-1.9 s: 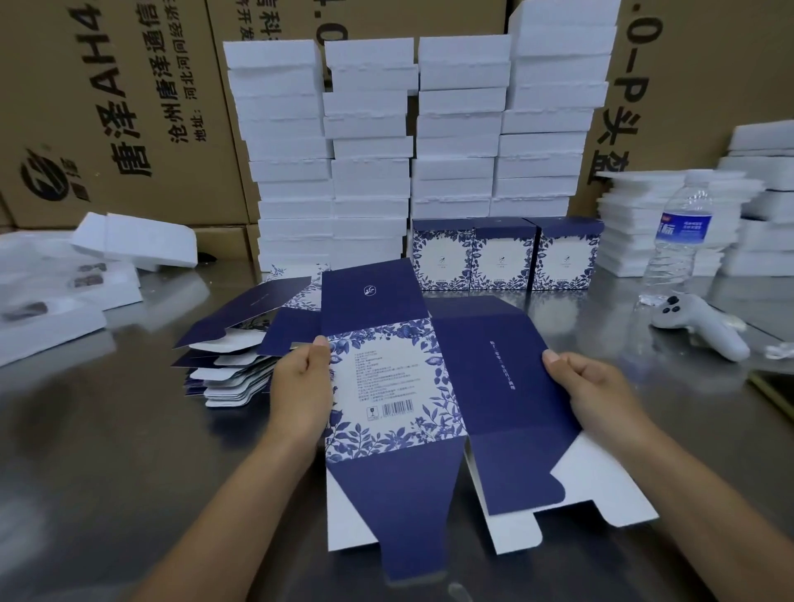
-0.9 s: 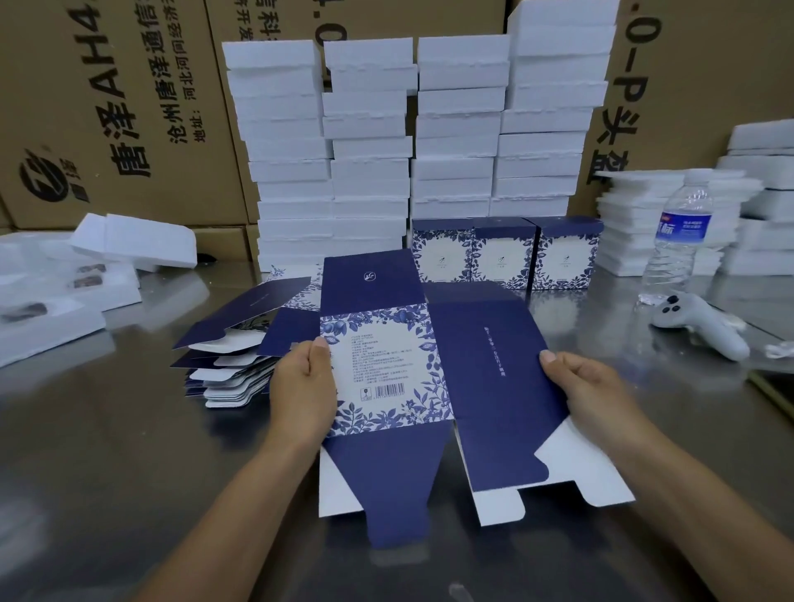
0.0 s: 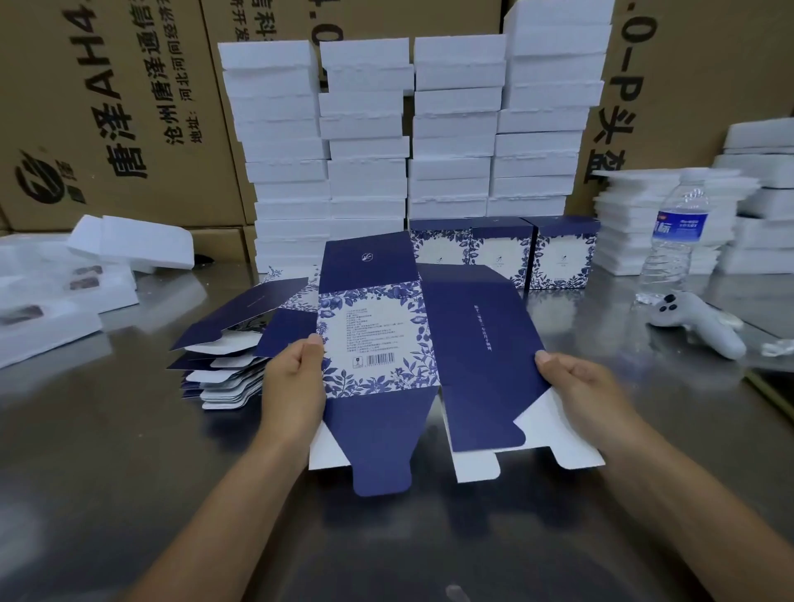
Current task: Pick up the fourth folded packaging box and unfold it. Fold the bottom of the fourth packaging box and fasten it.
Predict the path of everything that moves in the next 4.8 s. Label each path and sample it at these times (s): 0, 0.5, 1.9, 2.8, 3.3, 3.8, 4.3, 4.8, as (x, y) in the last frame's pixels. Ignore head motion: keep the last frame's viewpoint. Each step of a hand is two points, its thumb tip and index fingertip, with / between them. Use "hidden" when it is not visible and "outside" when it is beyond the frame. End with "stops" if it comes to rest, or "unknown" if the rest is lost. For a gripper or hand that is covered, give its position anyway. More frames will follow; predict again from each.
navy floral packaging box: (432, 354) (449, 346) (442, 354) (445, 344) (444, 353) (450, 347) (461, 341) (455, 333)
left hand: (314, 330)/(332, 353) (338, 340)/(342, 378) (382, 383)/(391, 360) (424, 403)/(391, 321) (412, 365)/(406, 329) (395, 371)/(396, 350) (425, 389)/(410, 383) (429, 384)/(422, 372)
right hand: (532, 350)/(515, 375) (553, 344)/(535, 372) (493, 391)/(476, 381) (521, 352)/(510, 395) (546, 343)/(516, 387) (486, 376)/(507, 424) (502, 368)/(511, 411) (486, 375)/(514, 412)

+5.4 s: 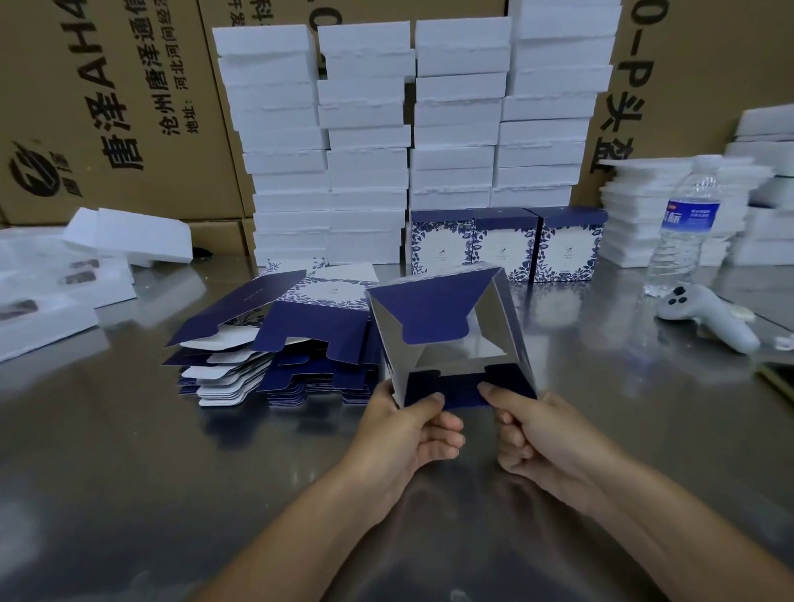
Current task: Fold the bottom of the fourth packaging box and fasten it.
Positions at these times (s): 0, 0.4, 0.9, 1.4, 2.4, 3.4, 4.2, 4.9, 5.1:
navy floral packaging box: (449, 335) (457, 332) (450, 336) (457, 335) (448, 328) (444, 352) (466, 357) (463, 354) (457, 352)
left hand: (443, 393)/(432, 380) (442, 393)/(436, 383) (449, 399)/(441, 390) (450, 400)/(428, 387) (409, 374)/(391, 355) (431, 338)/(388, 277) (443, 361)/(426, 320) (448, 364)/(424, 319) (438, 355)/(419, 317)
right hand: (472, 387)/(509, 420) (461, 402)/(486, 430) (455, 398)/(466, 429) (453, 407)/(469, 428) (495, 365)/(502, 400) (520, 346)/(511, 344) (534, 345)/(542, 381) (518, 354)/(531, 384) (497, 370)/(516, 388)

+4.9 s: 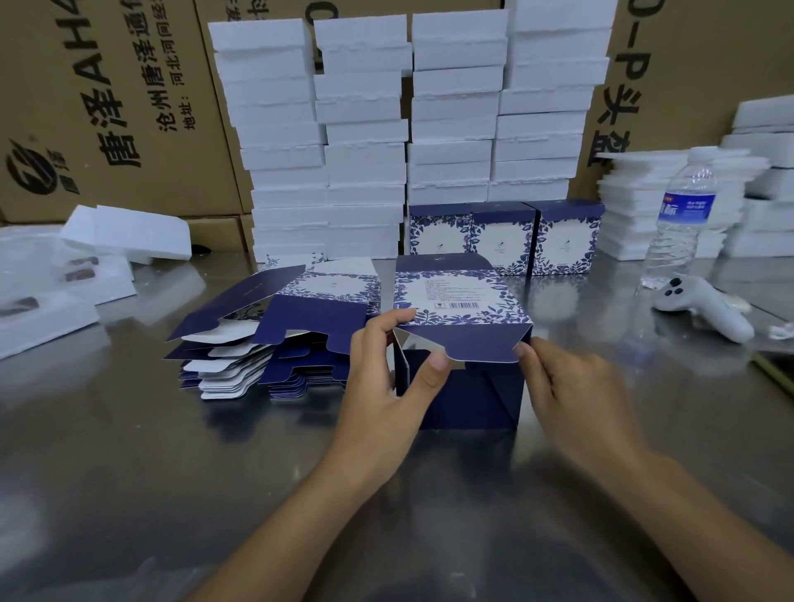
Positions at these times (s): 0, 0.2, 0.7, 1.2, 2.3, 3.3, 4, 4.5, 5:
navy floral packaging box: (462, 344) (456, 342) (456, 341) (452, 341) (433, 336) (484, 357) (476, 358) stops
left hand: (446, 352)/(422, 310) (437, 344)/(418, 308) (438, 346)/(416, 306) (431, 340)/(411, 308) (379, 316)/(384, 301) (450, 363)/(414, 376) (413, 342)/(387, 381) (437, 367)/(400, 395) (436, 367)/(397, 399)
right hand: (516, 344)/(528, 373) (495, 360)/(514, 378) (490, 369)/(512, 393) (483, 384)/(513, 412) (475, 389)/(508, 386) (544, 314)/(553, 343) (539, 327)/(517, 338) (544, 324)/(509, 323) (527, 328)/(508, 321)

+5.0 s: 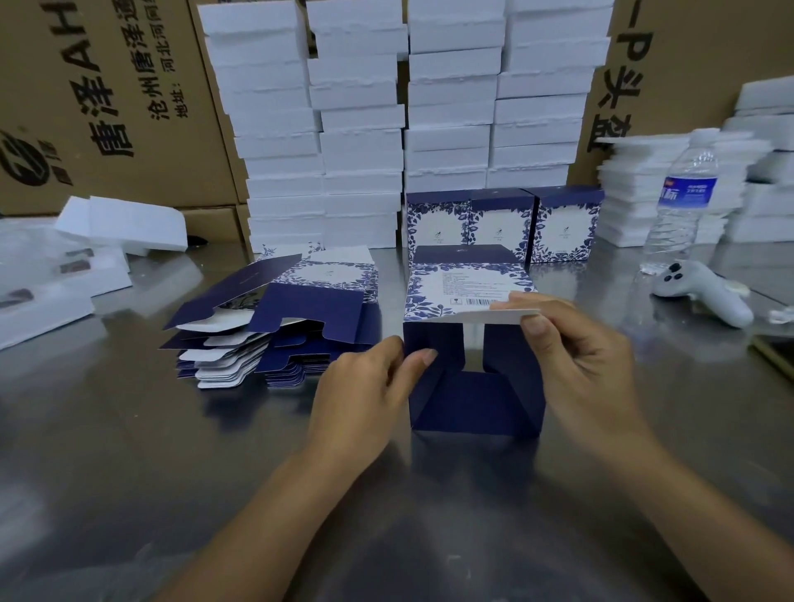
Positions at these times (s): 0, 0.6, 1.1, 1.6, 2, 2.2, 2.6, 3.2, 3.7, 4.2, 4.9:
navy floral packaging box: (473, 339) (477, 339) (478, 339) (478, 339) (479, 338) (482, 336) (483, 344) (464, 353) (466, 356) (466, 354) (464, 347)
left hand: (432, 352)/(393, 385) (438, 364)/(400, 397) (439, 376)/(405, 402) (439, 394)/(407, 418) (435, 408)/(400, 422) (435, 409)/(404, 423) (445, 373)/(411, 391) (440, 346)/(444, 319) (454, 334)/(464, 324) (442, 336)/(447, 327) (423, 326)/(435, 325)
right hand: (523, 311)/(504, 305) (526, 308)/(499, 308) (525, 306)/(501, 307) (526, 303)/(501, 307) (531, 306)/(500, 307) (528, 298)/(524, 330) (564, 296)/(539, 323) (471, 352)/(468, 314) (468, 332)/(469, 331) (484, 329)/(480, 327) (500, 322)/(495, 310)

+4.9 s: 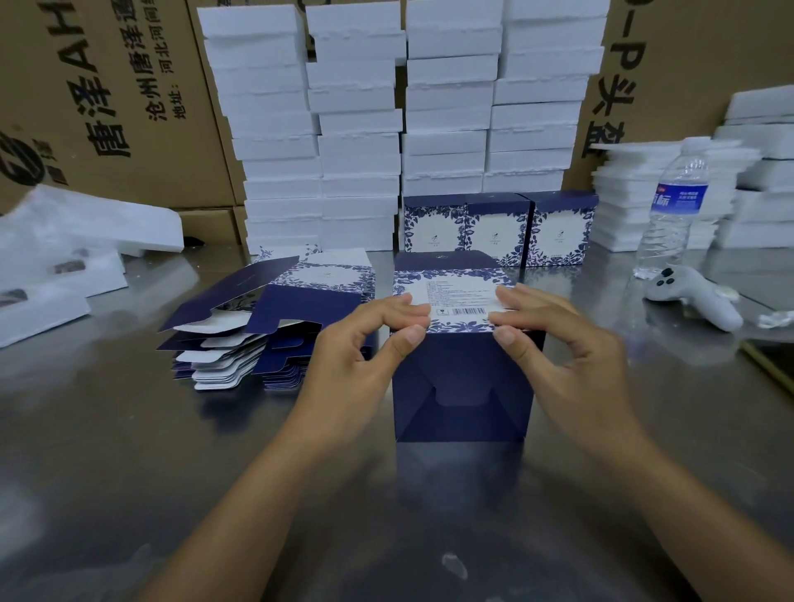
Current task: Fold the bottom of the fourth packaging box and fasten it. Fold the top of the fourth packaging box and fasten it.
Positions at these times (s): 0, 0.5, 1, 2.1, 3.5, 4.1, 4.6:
navy floral packaging box: (460, 350) (457, 349) (456, 345) (459, 355) (477, 307) (450, 296) (453, 306)
left hand: (420, 329)/(432, 328) (402, 323)/(425, 319) (439, 362)/(416, 279) (377, 308)/(390, 265) (466, 367)/(404, 237) (474, 363)/(404, 290) (476, 377)/(406, 296)
right hand: (496, 325)/(491, 314) (525, 308)/(495, 309) (461, 371)/(490, 310) (524, 302)/(471, 310) (454, 369)/(468, 361) (496, 349)/(474, 340) (429, 337)/(429, 326)

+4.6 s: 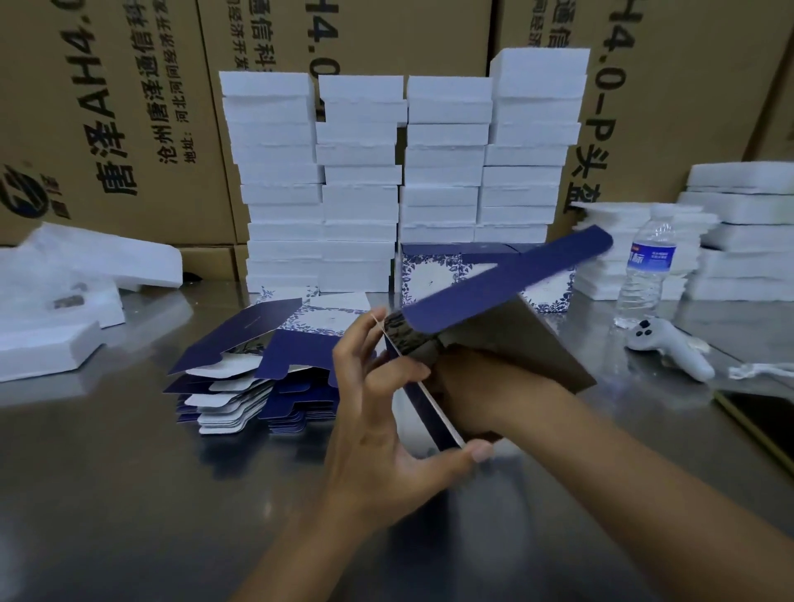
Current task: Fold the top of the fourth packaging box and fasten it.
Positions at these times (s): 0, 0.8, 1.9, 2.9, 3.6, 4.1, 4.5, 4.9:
navy floral packaging box: (459, 360) (430, 355) (451, 403) (455, 415) (450, 419) (463, 425) stops
left hand: (489, 434)/(425, 358) (458, 395)/(413, 317) (413, 357)/(420, 378) (394, 358)/(401, 387) (372, 357)/(384, 370) (392, 353)/(398, 342) (395, 355)/(400, 325) (399, 360)/(403, 328)
right hand: (432, 385)/(431, 373) (419, 337)/(411, 363) (459, 364)/(459, 384) (462, 378)/(471, 409) (490, 387)/(499, 424) (472, 417)/(458, 419) (590, 326)/(598, 328) (484, 325)/(488, 345)

